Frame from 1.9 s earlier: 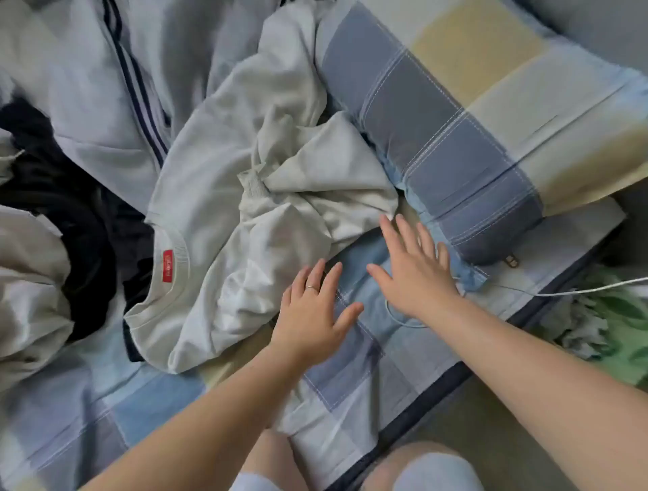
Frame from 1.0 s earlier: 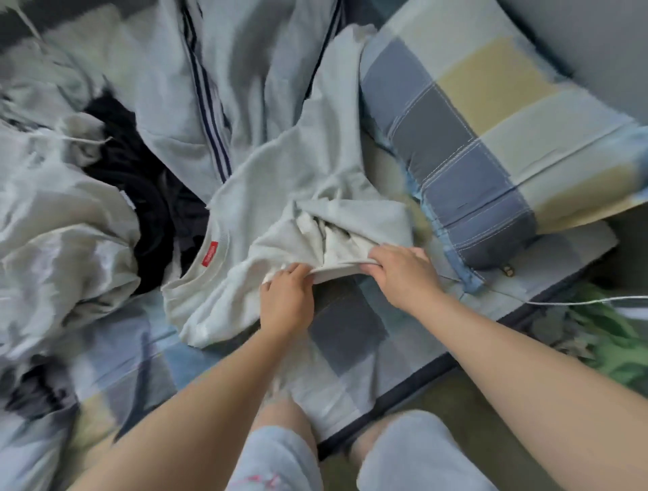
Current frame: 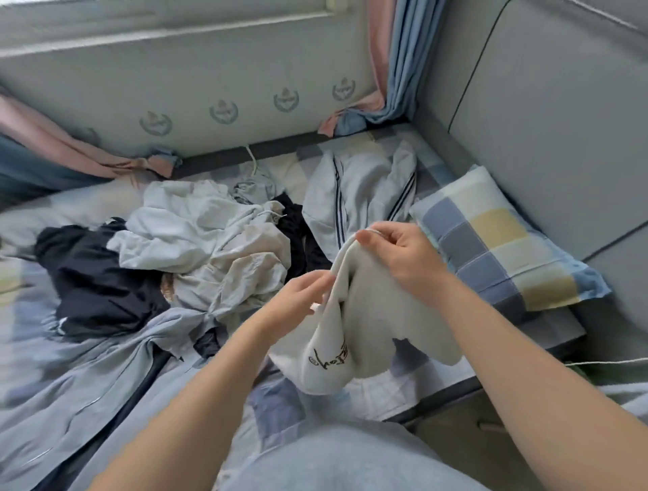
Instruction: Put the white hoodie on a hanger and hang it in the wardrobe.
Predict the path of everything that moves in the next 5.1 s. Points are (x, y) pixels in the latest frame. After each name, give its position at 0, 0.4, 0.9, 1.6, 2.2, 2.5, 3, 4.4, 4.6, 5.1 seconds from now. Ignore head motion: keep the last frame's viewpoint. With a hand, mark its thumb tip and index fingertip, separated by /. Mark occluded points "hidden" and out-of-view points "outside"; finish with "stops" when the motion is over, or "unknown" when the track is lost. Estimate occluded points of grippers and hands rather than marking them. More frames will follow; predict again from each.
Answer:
white sweatshirt with red label: (359, 314) (323, 326) (278, 308) (384, 294) (437, 293) (440, 309) (443, 292) (437, 264) (441, 288) (486, 259)
left hand: (337, 278)/(347, 283) (246, 249)/(261, 253) (256, 222)/(264, 214) (383, 232)/(379, 236) (417, 209)/(441, 210) (443, 205)/(472, 205) (389, 209)/(400, 209) (398, 180)/(407, 201) (446, 222)/(444, 228) (465, 251)/(469, 263)
right hand: (357, 232)/(377, 257) (311, 250)/(330, 267) (307, 293)/(309, 240) (416, 203)/(415, 219) (468, 214)/(462, 212) (439, 284)/(437, 259) (486, 267)/(492, 275) (497, 249)/(491, 251) (498, 208)/(491, 216) (548, 150)/(523, 155)

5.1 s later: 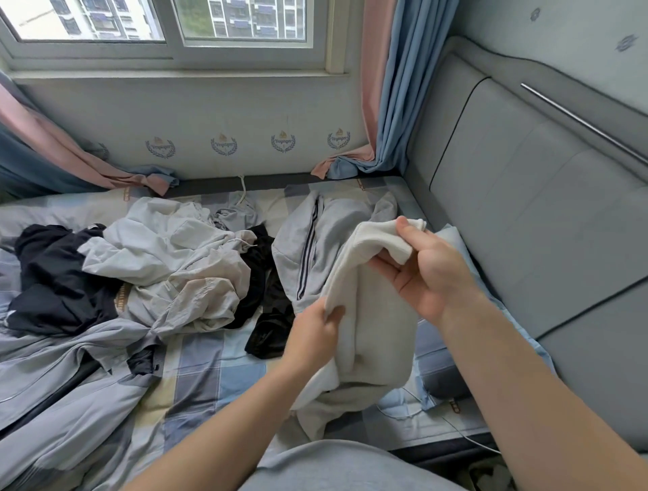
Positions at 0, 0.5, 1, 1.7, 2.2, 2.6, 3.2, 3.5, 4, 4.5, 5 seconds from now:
white sweatshirt with red label: (364, 319) (334, 358) (312, 355) (328, 334) (362, 358) (357, 329) (321, 354) (331, 347) (341, 363) (338, 342) (317, 350)
left hand: (341, 307)/(340, 320) (307, 258)/(312, 284) (309, 239)/(322, 252) (271, 234)/(286, 233) (367, 373)/(360, 334) (336, 341)/(319, 344) (287, 261)/(302, 269) (319, 255)/(335, 262) (345, 335)/(335, 320) (285, 323)/(296, 321) (295, 285)/(311, 283)
right hand: (393, 221)/(379, 222) (399, 250)/(382, 248) (303, 330)/(319, 286) (407, 334)/(404, 347) (363, 296)/(359, 306) (393, 260)/(380, 276) (352, 322)/(353, 313) (330, 318)/(337, 302) (369, 290)/(361, 298) (380, 272)/(367, 277) (409, 294)/(401, 296)

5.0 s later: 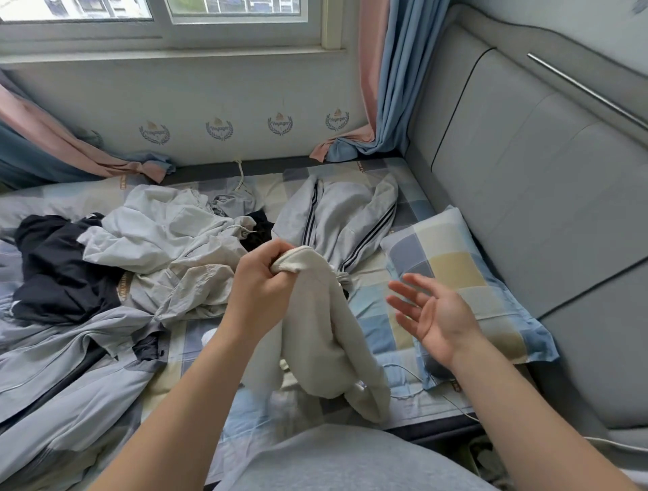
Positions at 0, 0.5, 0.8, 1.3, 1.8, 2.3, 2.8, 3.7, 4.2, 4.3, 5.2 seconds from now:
white sweatshirt with red label: (314, 334) (283, 350) (284, 350) (340, 365) (334, 354) (315, 374) (239, 391) outside hidden hidden hidden
left hand: (291, 269)/(307, 266) (290, 271)/(290, 278) (254, 267)/(245, 280) (348, 334)/(349, 318) (262, 303)/(284, 279) (224, 348)/(246, 339) (184, 343)/(174, 353) outside unknown
right hand: (408, 276)/(400, 278) (318, 332)/(319, 325) (341, 306)/(368, 324) (348, 281)/(385, 303) (400, 305)/(387, 305) (391, 330)/(394, 341) (327, 385)/(325, 399) unknown

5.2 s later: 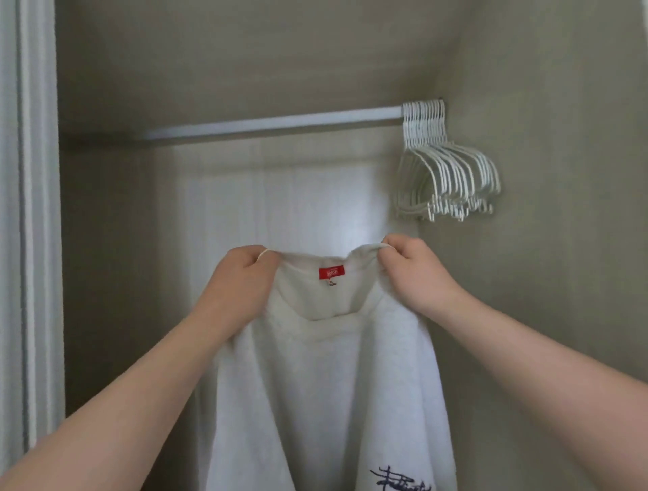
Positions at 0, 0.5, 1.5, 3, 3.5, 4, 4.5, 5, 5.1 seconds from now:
white sweatshirt with red label: (329, 385) (340, 263) (282, 255) hidden hidden hidden hidden hidden hidden
left hand: (273, 253)/(261, 270) (303, 122)/(295, 145) (292, 127)/(278, 143) unknown
right hand: (382, 249)/(386, 265) (388, 152)/(386, 161) (449, 138)/(437, 127) unknown

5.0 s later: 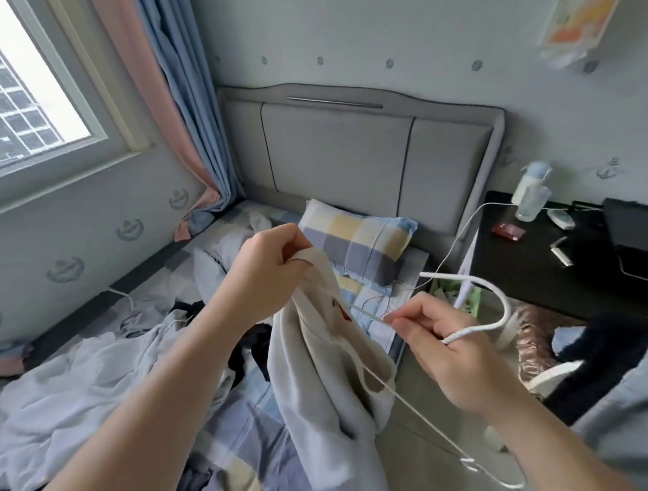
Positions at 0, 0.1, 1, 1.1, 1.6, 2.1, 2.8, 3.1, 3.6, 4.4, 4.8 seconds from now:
white sweatshirt with red label: (324, 380) (333, 371) (323, 386) (323, 389) (319, 378) (315, 388) (318, 384) (317, 384) (316, 390) (335, 404) (364, 404)
white wire hanger: (420, 349) (418, 343) (383, 372) (383, 374) (401, 352) (390, 329) (345, 277) (332, 276) (334, 285) (364, 322) (407, 328)
left hand: (301, 259)/(312, 261) (308, 262)/(319, 261) (342, 296)/(346, 300) (341, 301)/(345, 304) (334, 309)/(329, 309) (349, 316)/(348, 317) (330, 307)/(325, 310) (316, 300)/(309, 313) (307, 298)/(300, 319) (337, 355)/(316, 350) (298, 323)/(302, 328)
right hand: (396, 318)/(390, 330) (406, 317)/(403, 329) (351, 334)/(350, 343) (350, 339)/(345, 345) (388, 319)/(390, 326) (396, 316)/(412, 347) (354, 348)/(352, 318) (364, 340)/(365, 347) (402, 375)/(391, 370) (366, 323)/(382, 342) (404, 322)/(411, 339)

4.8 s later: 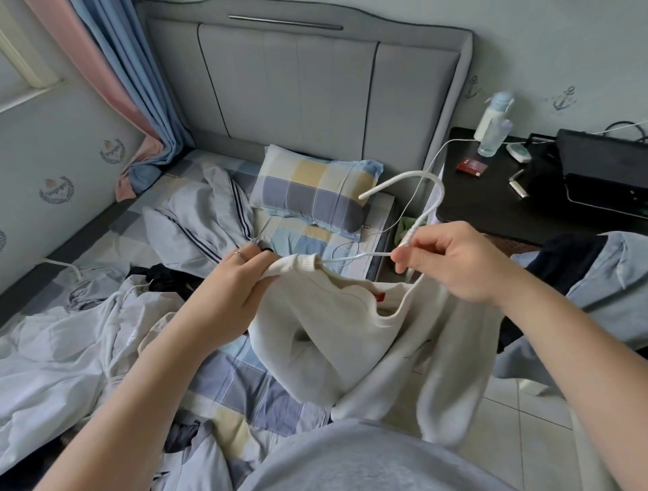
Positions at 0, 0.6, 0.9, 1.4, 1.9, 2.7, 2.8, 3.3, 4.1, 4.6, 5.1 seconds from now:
white sweatshirt with red label: (354, 339) (360, 329) (356, 325) (337, 347) (350, 351) (355, 346) (355, 347) (353, 349) (321, 317) (352, 312) (438, 328)
white wire hanger: (395, 258) (412, 242) (414, 239) (402, 259) (392, 268) (390, 258) (391, 258) (368, 247) (307, 220) (316, 200) (472, 230)
left hand: (275, 267)/(280, 273) (273, 282)/(267, 238) (223, 282)/(234, 266) (208, 254)/(225, 246) (270, 266)/(281, 270) (263, 273)/(259, 272) (263, 274)/(256, 272) (277, 252)/(273, 262) (228, 243)/(229, 246) (243, 234)/(246, 247) (389, 231)/(393, 242)
right hand: (394, 252)/(399, 270) (417, 226)/(424, 255) (424, 227)/(436, 256) (414, 252)/(428, 284) (399, 259)/(410, 285) (397, 251)/(405, 276) (399, 250)/(406, 275) (381, 258)/(373, 258) (450, 253)/(449, 249) (494, 230)/(485, 231) (608, 320)/(623, 356)

